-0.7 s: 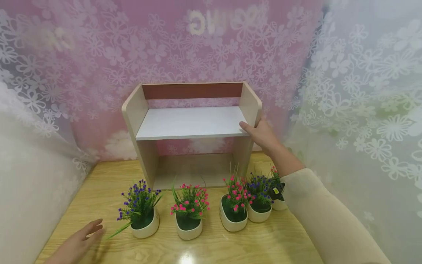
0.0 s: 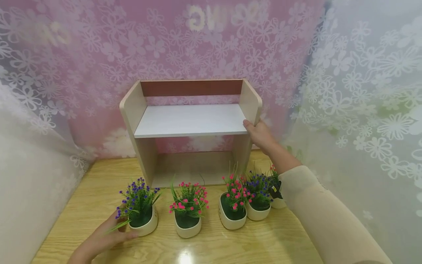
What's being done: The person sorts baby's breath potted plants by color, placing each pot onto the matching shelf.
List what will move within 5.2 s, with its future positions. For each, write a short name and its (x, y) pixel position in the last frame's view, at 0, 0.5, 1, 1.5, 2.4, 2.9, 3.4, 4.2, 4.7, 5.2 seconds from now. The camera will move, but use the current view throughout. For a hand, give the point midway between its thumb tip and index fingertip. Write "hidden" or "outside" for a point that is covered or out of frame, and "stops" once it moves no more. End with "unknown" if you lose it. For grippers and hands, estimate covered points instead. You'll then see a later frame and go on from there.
purple flowers in white pot: (141, 213) (142, 213) (141, 211) (139, 200) (146, 169) (153, 152) (159, 134) (166, 119) (167, 113) (167, 108)
left hand: (137, 216) (148, 212) (146, 215) (137, 207) (146, 174) (153, 158) (161, 139) (166, 123) (169, 117) (167, 113)

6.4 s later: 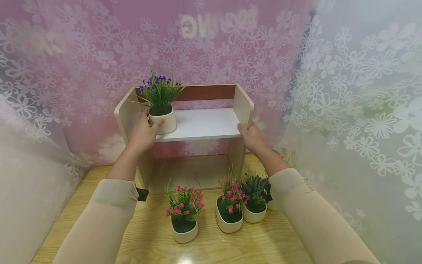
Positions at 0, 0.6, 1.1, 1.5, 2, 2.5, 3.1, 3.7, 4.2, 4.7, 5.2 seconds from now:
left hand: (160, 111) (158, 111) (152, 121) (156, 135) (166, 157) (165, 178) (169, 201) (179, 214) (192, 220) stops

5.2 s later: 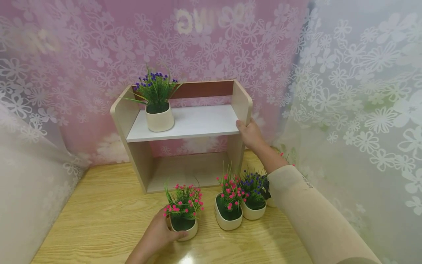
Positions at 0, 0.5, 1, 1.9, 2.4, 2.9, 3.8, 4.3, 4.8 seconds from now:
pink flowers in white pot: (184, 216) (182, 213) (178, 204) (174, 187) (172, 183) (169, 181) (167, 173) (167, 170) (166, 168)
left hand: (188, 218) (187, 215) (183, 206) (179, 189) (174, 183) (170, 184) (168, 177) (169, 173) (168, 171)

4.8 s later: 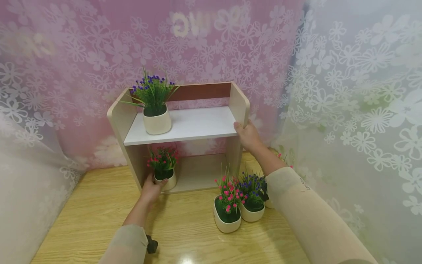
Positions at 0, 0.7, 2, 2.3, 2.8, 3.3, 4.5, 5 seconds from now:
left hand: (166, 174) (164, 175) (174, 191) (186, 197) (204, 209) (218, 213) (228, 211) (228, 210)

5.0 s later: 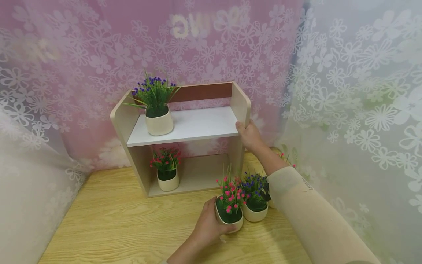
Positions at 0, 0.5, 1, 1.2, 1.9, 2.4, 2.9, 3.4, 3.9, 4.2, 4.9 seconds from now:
pink flowers in white pot: (229, 208) (223, 203) (214, 194) (210, 191) (198, 186) (197, 180) (195, 175) (194, 171) stops
left hand: (230, 210) (225, 205) (215, 197) (211, 193) (201, 185) (198, 182) (197, 175) (196, 172) (195, 169) stops

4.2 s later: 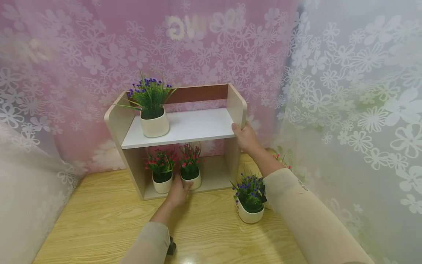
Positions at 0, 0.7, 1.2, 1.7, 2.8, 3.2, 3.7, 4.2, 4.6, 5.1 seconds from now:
left hand: (190, 170) (191, 169) (188, 173) (170, 177) (126, 141) (128, 133) stops
right hand: (240, 122) (241, 122) (240, 122) (239, 123) (274, 182) (265, 216) (263, 209) (259, 206) (258, 203) (257, 201)

